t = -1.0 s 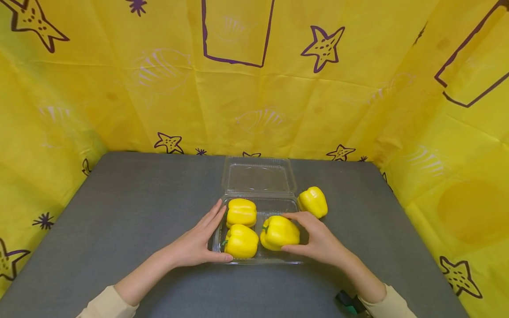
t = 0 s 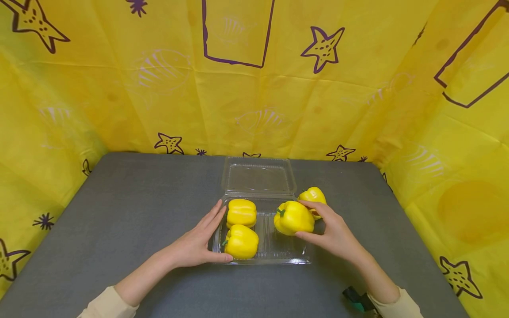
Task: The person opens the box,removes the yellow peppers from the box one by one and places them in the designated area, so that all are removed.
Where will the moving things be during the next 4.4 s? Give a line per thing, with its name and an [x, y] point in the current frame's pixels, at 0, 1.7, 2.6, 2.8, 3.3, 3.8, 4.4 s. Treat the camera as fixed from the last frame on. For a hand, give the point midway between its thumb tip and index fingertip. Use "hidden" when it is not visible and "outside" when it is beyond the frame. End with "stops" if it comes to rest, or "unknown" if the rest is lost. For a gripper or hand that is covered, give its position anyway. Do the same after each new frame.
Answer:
yellow bell pepper: [294, 218] [334, 199] [345, 198] [344, 198] [339, 201] stops
right hand: [297, 221] [340, 199] [352, 197] [351, 197] [345, 199] [343, 201] [341, 201]

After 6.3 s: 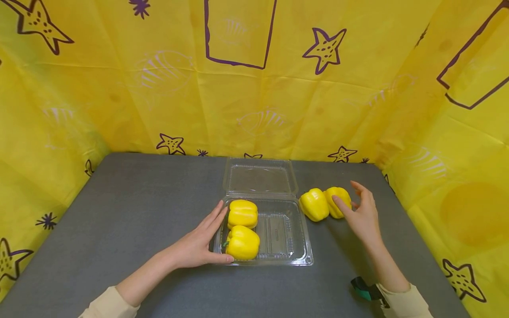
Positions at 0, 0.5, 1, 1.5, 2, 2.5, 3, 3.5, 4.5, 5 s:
right hand: [342, 190] [324, 190] [306, 197] [289, 207] [268, 222] [257, 235] [252, 239] [248, 244] [244, 247] [245, 247]

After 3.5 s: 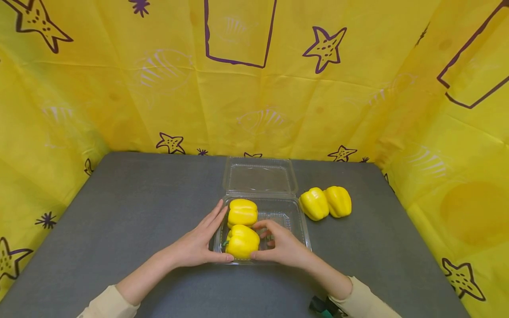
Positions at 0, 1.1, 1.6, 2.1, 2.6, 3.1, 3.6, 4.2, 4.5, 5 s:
yellow bell pepper: [243, 242] [242, 242] [243, 242] [246, 241] [251, 241] [256, 241] [258, 241] [261, 240] [264, 236] [272, 230]
right hand: [248, 243] [244, 246] [245, 246] [248, 245] [252, 245] [256, 244] [258, 243] [263, 241] [266, 239] [275, 234]

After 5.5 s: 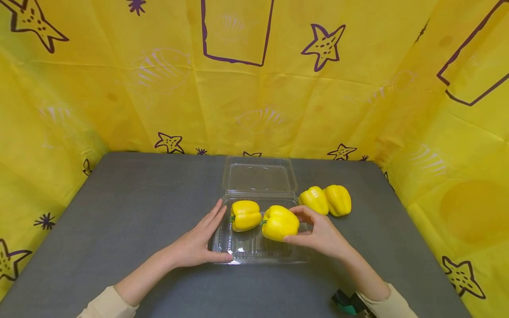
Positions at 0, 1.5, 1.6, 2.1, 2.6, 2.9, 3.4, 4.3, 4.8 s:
yellow bell pepper: [280, 223] [318, 208] [320, 207] [333, 204] [345, 201] [352, 198] [361, 195] [368, 195] [365, 197]
right hand: [284, 227] [324, 213] [327, 212] [339, 207] [351, 205] [356, 205] [366, 201] stops

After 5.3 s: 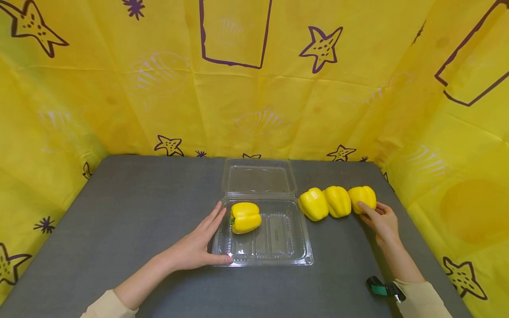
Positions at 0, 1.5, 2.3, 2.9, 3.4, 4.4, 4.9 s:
right hand: [365, 203] [364, 205] [372, 200] [376, 192] [359, 189] [320, 189] [306, 193]

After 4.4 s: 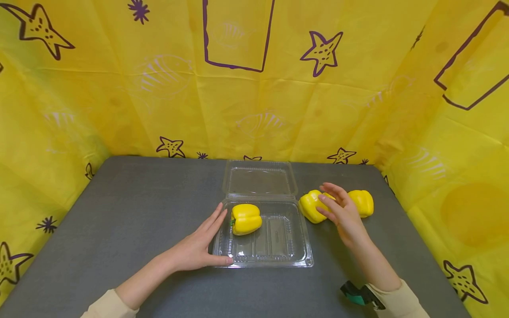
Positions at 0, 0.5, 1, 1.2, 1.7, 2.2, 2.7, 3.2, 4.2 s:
right hand: [320, 191] [307, 195] [290, 200] [285, 202] [270, 208] [261, 212] [254, 217] [250, 219] [247, 221]

